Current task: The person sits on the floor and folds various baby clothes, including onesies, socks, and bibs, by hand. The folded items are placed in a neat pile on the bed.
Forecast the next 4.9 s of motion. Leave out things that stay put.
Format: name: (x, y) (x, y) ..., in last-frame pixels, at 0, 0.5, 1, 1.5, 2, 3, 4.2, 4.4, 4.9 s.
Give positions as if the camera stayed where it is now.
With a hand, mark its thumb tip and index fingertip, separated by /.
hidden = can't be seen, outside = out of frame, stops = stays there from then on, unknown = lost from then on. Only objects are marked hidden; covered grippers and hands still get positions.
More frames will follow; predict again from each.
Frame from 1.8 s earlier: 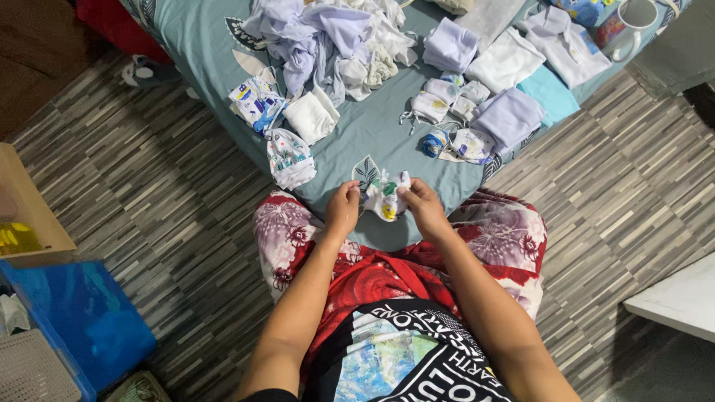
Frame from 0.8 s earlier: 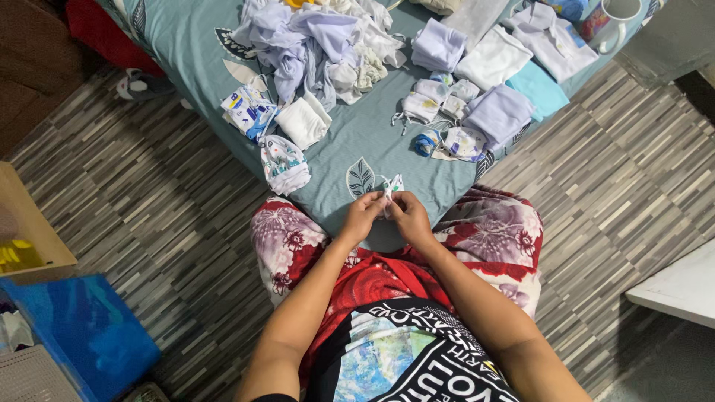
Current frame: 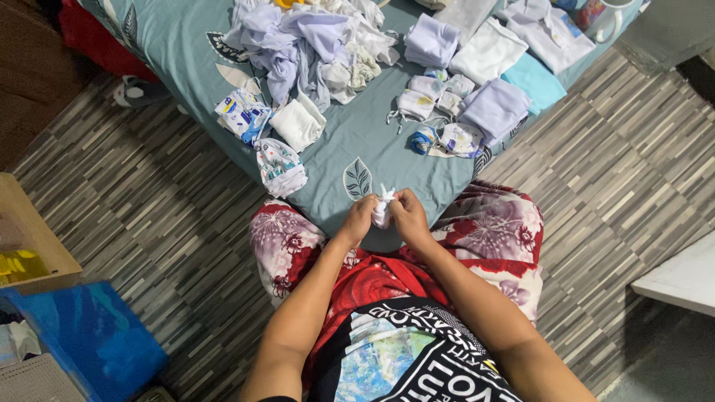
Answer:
left hand: (374, 200)/(380, 208) (380, 199)/(384, 201) (379, 202)/(388, 207) (373, 193)/(383, 199) (372, 194)/(385, 195) (376, 203)/(375, 195) (382, 214)/(385, 195) (374, 209)/(377, 188) (381, 199)/(381, 190)

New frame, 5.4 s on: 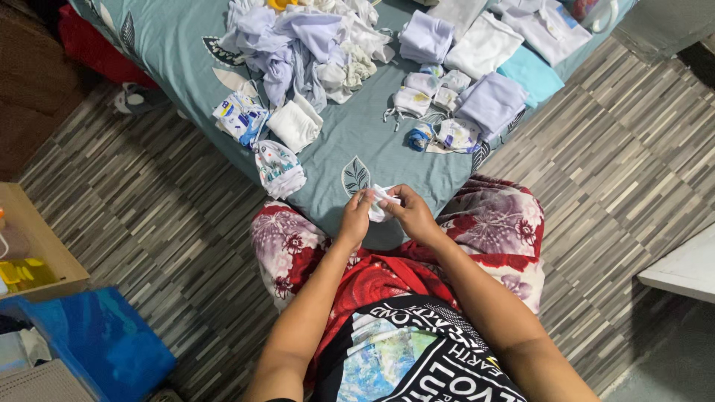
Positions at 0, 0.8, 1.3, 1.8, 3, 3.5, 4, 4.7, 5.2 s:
small white printed baby mittens: (382, 204) (381, 202) (384, 196) (440, 163) stops
cream patterned baby tank top: (359, 68) (359, 68) (359, 68) (359, 68) (359, 68) (359, 68) (360, 67) (388, 112) (360, 164)
left hand: (369, 192)/(377, 193) (374, 195)/(380, 194) (377, 195)/(375, 182) (383, 200)/(384, 191) (379, 153)/(381, 146) (370, 103)/(372, 94) (374, 105)/(378, 87) (388, 166)/(384, 136) (345, 211)/(339, 190)
right hand: (384, 202)/(387, 197) (386, 196)/(384, 195) (394, 192)/(394, 187) (445, 173)/(457, 156) (404, 178)/(403, 170) (403, 182)/(402, 172) (402, 183)/(402, 173) (403, 181)/(404, 175) (388, 191)/(396, 169)

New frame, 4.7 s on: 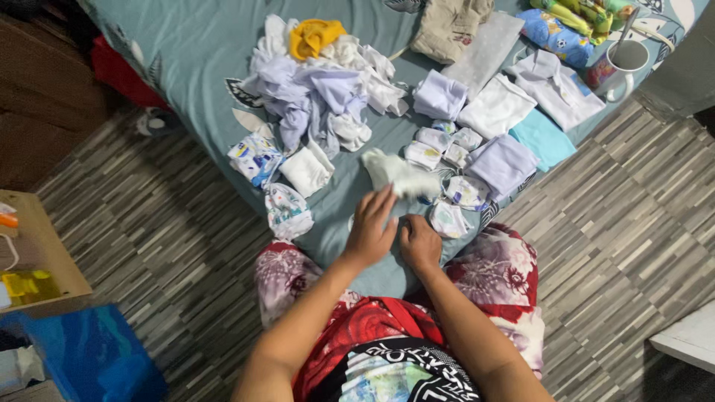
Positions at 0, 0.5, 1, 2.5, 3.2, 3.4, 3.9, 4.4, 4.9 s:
cream patterned baby tank top: (399, 175) (366, 216) (366, 268) (374, 247) (369, 250) (377, 267) (363, 272) (372, 258) (365, 224)
left hand: (392, 217)/(392, 188) (346, 254)/(342, 234) (346, 269)/(343, 258) (355, 239)/(352, 219) (328, 235)/(328, 219) (328, 243)/(338, 222) (326, 238)/(343, 211) (319, 217)/(325, 208) (317, 237)/(319, 219)
right hand: (405, 225)/(407, 220) (390, 237)/(400, 216) (397, 246)/(396, 234) (391, 278)/(387, 263) (419, 271)/(427, 269) (442, 264)/(450, 260) (418, 254)/(438, 254) (426, 241)/(435, 230) (419, 249)/(412, 244)

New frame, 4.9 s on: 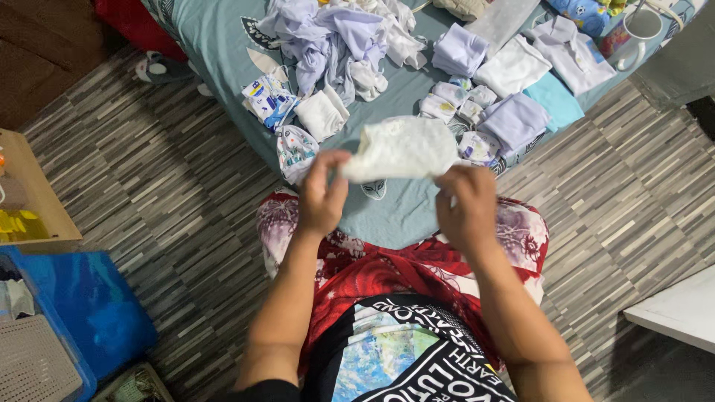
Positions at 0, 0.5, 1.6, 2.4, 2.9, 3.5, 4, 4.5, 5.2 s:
cream patterned baby tank top: (402, 150) (389, 185) (386, 192) (427, 144) (456, 182) (425, 215) (422, 188) (398, 136) (387, 208)
left hand: (345, 177)/(348, 159) (349, 204)/(352, 195) (360, 154)/(358, 149) (374, 144)/(366, 135) (374, 165)/(364, 153) (352, 212)/(350, 200) (329, 177)/(327, 159) (323, 148)/(322, 130) (338, 254)/(346, 243)
right hand: (445, 191)/(440, 181) (407, 227)/(407, 215) (418, 154)/(410, 140) (482, 139)/(483, 135) (556, 167)/(558, 164) (513, 221)/(514, 208) (503, 189)/(508, 178) (489, 146)/(494, 140) (444, 254)/(440, 245)

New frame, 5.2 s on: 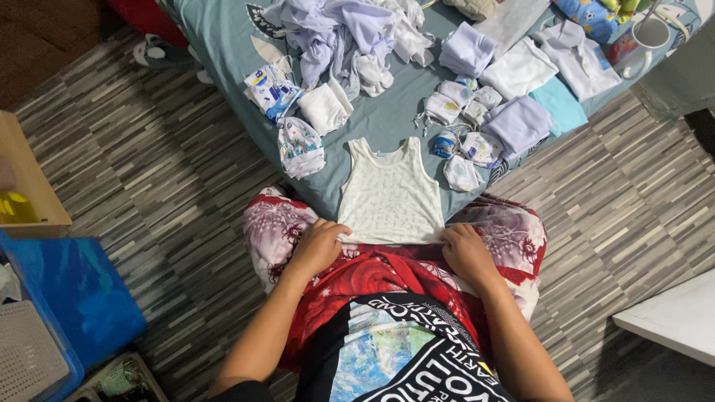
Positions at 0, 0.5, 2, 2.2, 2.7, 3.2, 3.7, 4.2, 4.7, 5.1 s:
cream patterned baby tank top: (390, 198) (399, 196) (406, 199) (425, 195) (410, 188) (393, 160) (389, 190) stops
left hand: (338, 242)/(347, 232) (373, 186)/(376, 174) (409, 165)/(415, 156) (388, 174)/(394, 163) (367, 185)/(364, 174) (343, 197)/(343, 187) (336, 227)/(339, 220) (343, 221)/(342, 213) (339, 203)/(337, 194) (333, 211)/(331, 201)
right hand: (445, 246)/(442, 237) (435, 216)/(453, 209) (442, 213)/(444, 210) (460, 208)/(463, 202) (460, 172)/(464, 162) (448, 200)/(446, 194) (420, 245)/(419, 239) (427, 216)/(427, 210) (443, 198)/(456, 183) (435, 211)/(444, 199)

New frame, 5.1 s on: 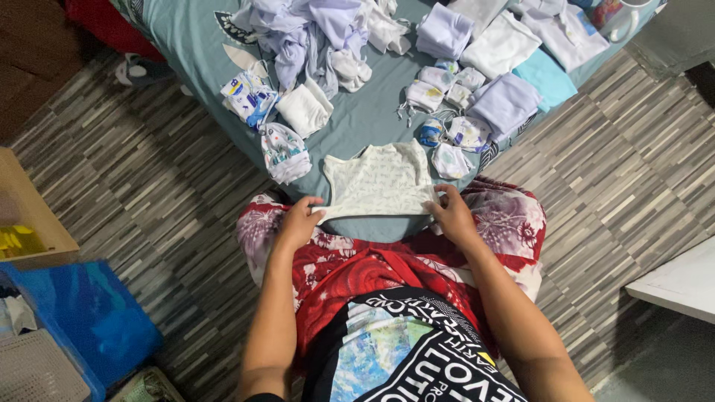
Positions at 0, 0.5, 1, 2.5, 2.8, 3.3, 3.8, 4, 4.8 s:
cream patterned baby tank top: (379, 183) (386, 185) (387, 184) (386, 187) (387, 190) (386, 197) stops
left hand: (323, 213)/(321, 203) (373, 211)/(373, 194) (379, 202)/(376, 190) (354, 170)/(355, 160) (355, 170)/(358, 155) (354, 176)/(357, 164) (344, 191)/(349, 185) (336, 188)/(340, 186) (347, 184)/(342, 183)
right hand: (426, 204)/(436, 190) (427, 199)/(430, 186) (428, 188)/(432, 176) (419, 159)/(416, 151) (419, 164)/(417, 156) (421, 176)/(421, 166) (429, 195)/(427, 186) (431, 201)/(430, 191) (432, 198)/(434, 191)

